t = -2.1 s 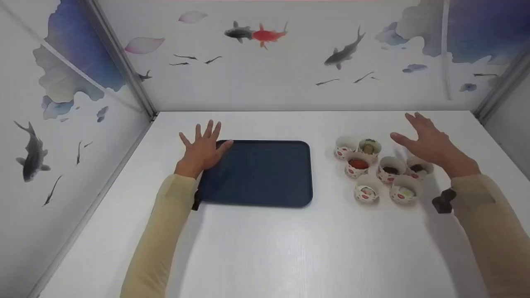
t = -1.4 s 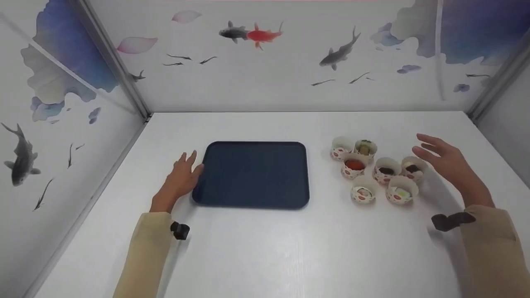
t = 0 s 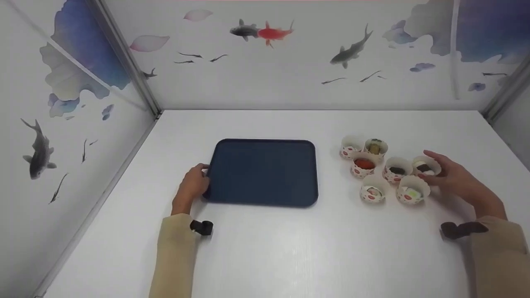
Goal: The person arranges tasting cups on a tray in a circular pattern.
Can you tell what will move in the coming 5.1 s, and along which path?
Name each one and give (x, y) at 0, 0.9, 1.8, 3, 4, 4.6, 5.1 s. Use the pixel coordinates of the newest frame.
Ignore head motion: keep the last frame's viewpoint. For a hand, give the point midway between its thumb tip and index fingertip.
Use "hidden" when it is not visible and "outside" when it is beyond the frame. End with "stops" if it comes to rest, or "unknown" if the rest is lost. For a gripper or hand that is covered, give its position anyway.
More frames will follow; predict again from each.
paper cup with dark tea leaves: (426, 169) (430, 161) (415, 148) (360, 128) (306, 126) (282, 137) (269, 142)
right hand: (421, 164) (429, 154) (414, 143) (357, 127) (307, 124) (283, 136) (271, 141)

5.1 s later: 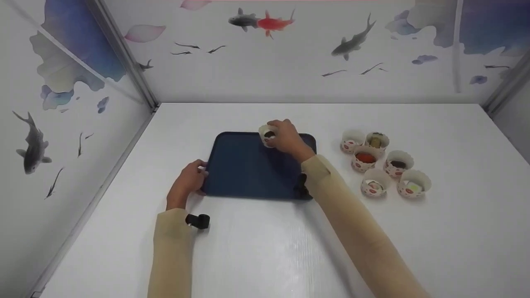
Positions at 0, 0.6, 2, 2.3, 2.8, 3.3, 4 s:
right hand: (271, 134) (268, 135) (283, 131) (298, 129) (326, 134) (361, 137) (392, 155)

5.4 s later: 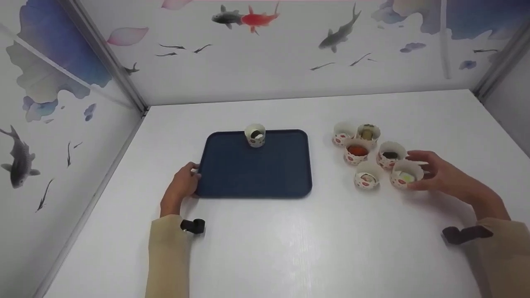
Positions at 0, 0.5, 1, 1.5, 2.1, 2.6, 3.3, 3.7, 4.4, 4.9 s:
paper cup with pale green contents: (407, 175) (407, 175) (406, 176) (405, 173) (400, 165) (389, 158) (363, 158) (334, 155) (303, 153) (285, 153)
right hand: (408, 169) (407, 173) (405, 174) (405, 172) (400, 164) (390, 158) (364, 157) (338, 156) (308, 153) (288, 153)

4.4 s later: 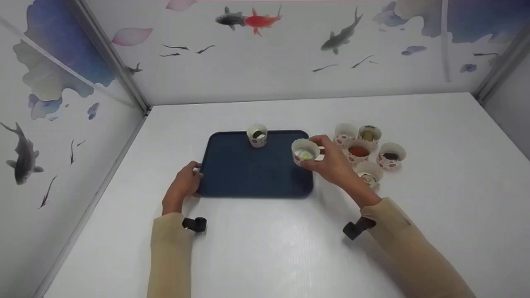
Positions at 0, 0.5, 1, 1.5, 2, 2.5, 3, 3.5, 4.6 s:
paper cup with pale green contents: (305, 152) (287, 153) (278, 153) (274, 147) stops
right hand: (309, 153) (290, 153) (281, 154) (277, 149) (275, 145) (276, 144) (284, 140) (293, 133) (346, 149)

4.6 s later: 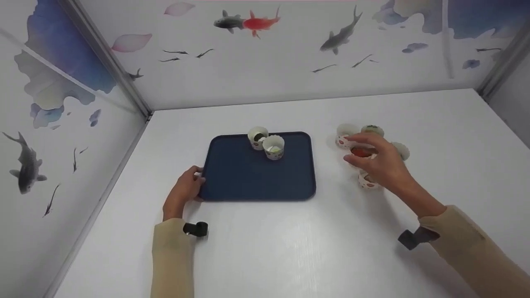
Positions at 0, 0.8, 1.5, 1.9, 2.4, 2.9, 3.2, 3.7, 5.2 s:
paper cup with white and pink packet: (370, 180) (370, 180) (370, 180) (370, 180) (375, 177) (375, 177) (376, 178) (370, 179) (310, 173)
right hand: (348, 150) (372, 165) (375, 168) (375, 166) (376, 170) (377, 173) (378, 172) (369, 177) (312, 171)

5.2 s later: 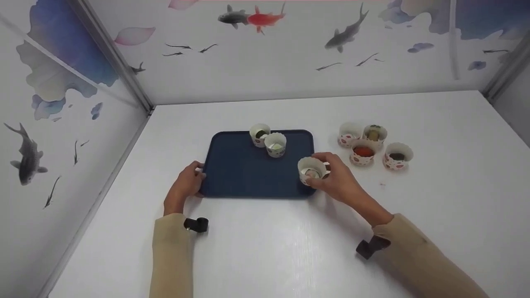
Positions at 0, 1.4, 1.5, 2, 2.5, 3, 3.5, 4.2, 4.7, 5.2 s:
paper cup with white and pink packet: (312, 171) (274, 166) stops
right hand: (314, 169) (275, 166) (276, 165) (278, 162) (277, 161) (281, 165) (310, 159) (358, 150) (382, 145) (397, 143)

